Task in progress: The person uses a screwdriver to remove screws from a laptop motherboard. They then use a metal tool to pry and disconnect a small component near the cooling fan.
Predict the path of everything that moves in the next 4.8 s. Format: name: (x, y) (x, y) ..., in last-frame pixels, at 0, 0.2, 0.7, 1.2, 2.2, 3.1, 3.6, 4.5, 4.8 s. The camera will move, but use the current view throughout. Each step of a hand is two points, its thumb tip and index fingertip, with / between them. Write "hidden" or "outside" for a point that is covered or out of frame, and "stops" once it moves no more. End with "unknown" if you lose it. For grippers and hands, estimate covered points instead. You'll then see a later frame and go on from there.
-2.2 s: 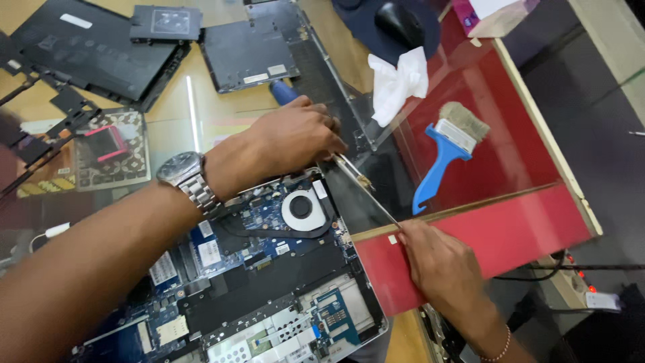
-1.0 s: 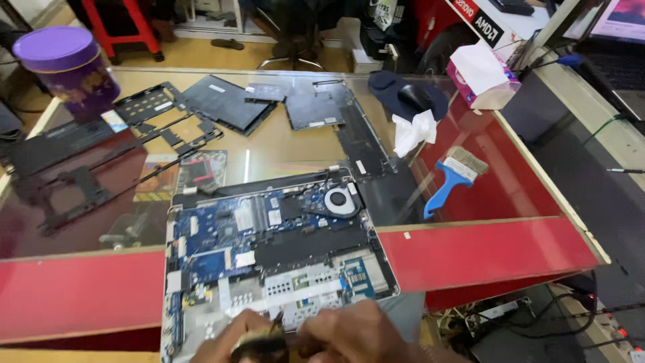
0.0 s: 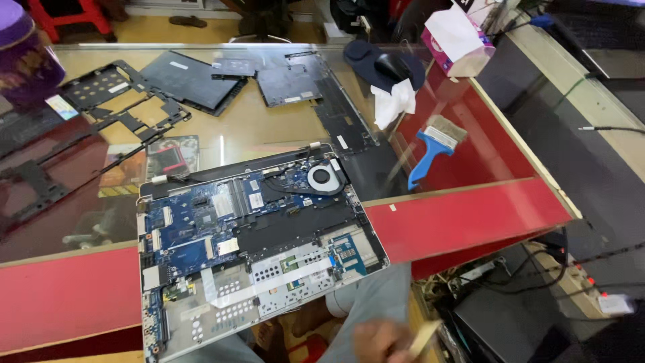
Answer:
small brown-handled brush: (414, 272) (437, 264) (448, 136) (388, 170) (400, 211) (418, 225) stops
left hand: (73, 330)/(50, 357) (93, 312)/(78, 327) (162, 154)/(154, 153) (182, 166)/(177, 161) (305, 170)/(311, 168) (304, 171)/(312, 169) (306, 175)/(311, 170) (305, 177)/(308, 174) (307, 181)/(311, 175)

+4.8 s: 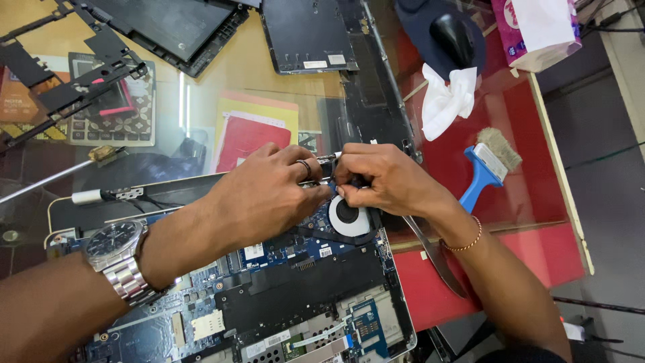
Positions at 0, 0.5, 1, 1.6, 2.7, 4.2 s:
left hand: (325, 209)/(329, 197) (324, 205)/(316, 201) (293, 243)/(302, 216) (290, 238)/(299, 217) (294, 253)/(303, 220) (370, 250)/(352, 219)
right hand: (342, 192)/(346, 190) (357, 187)/(355, 179) (372, 218)/(387, 219) (361, 191)/(354, 180) (363, 212)/(367, 179) (376, 246)/(371, 231)

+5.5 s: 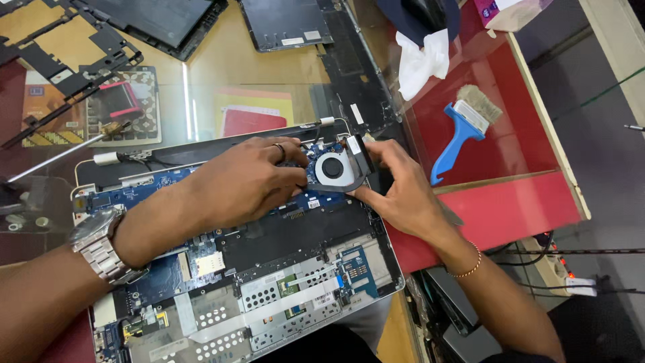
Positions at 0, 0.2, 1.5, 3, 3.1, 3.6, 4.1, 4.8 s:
blue-handled screwdriver: (42, 165) (42, 165) (42, 165) (376, 128) (419, 124) (426, 109) (409, 88) (403, 92)
small brown-handled brush: (448, 214) (448, 214) (398, 166) hidden (383, 150) stops
left hand: (299, 193)/(310, 189) (302, 210)/(311, 191) (304, 213)/(316, 191) (335, 82)/(329, 105) (345, 116)/(326, 150) (308, 228)/(316, 198) stops
right hand: (351, 193)/(361, 148) (357, 196)/(354, 153) (402, 177)/(409, 175) (402, 197)/(450, 145) (468, 176)/(484, 117) (438, 117)/(440, 82) (435, 106)/(444, 72) (434, 101)/(444, 77)

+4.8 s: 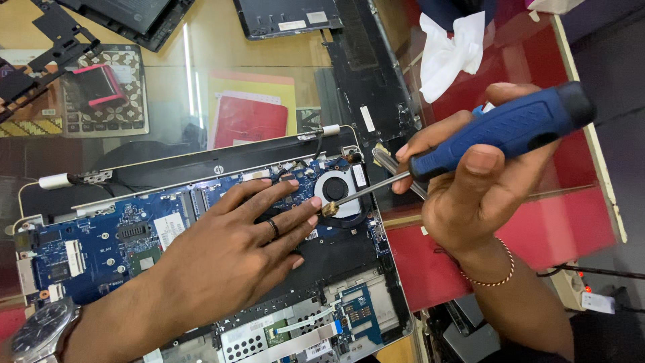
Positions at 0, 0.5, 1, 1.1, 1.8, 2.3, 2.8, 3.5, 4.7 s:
blue-handled screwdriver: (443, 158) (416, 191) hidden hidden hidden hidden hidden hidden hidden
left hand: (302, 268)/(313, 227) (331, 224)/(354, 179) (337, 221)/(350, 205) (336, 221)/(349, 206) (344, 226)/(350, 212) (315, 227)/(333, 193) (309, 223)/(332, 193) (316, 225)/(340, 197) (368, 212)/(362, 205)
right hand: (483, 153)/(493, 104) (403, 208)/(421, 126) (390, 221)/(527, 106) (395, 212)/(511, 110) (441, 208)/(545, 179) unknown

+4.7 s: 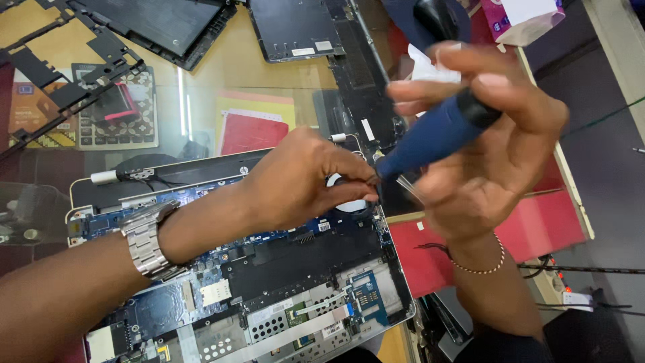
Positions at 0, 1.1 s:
left hand: (378, 200)/(372, 195) (374, 207)/(355, 195)
right hand: (422, 176)/(490, 89) (375, 181)/(440, 96)

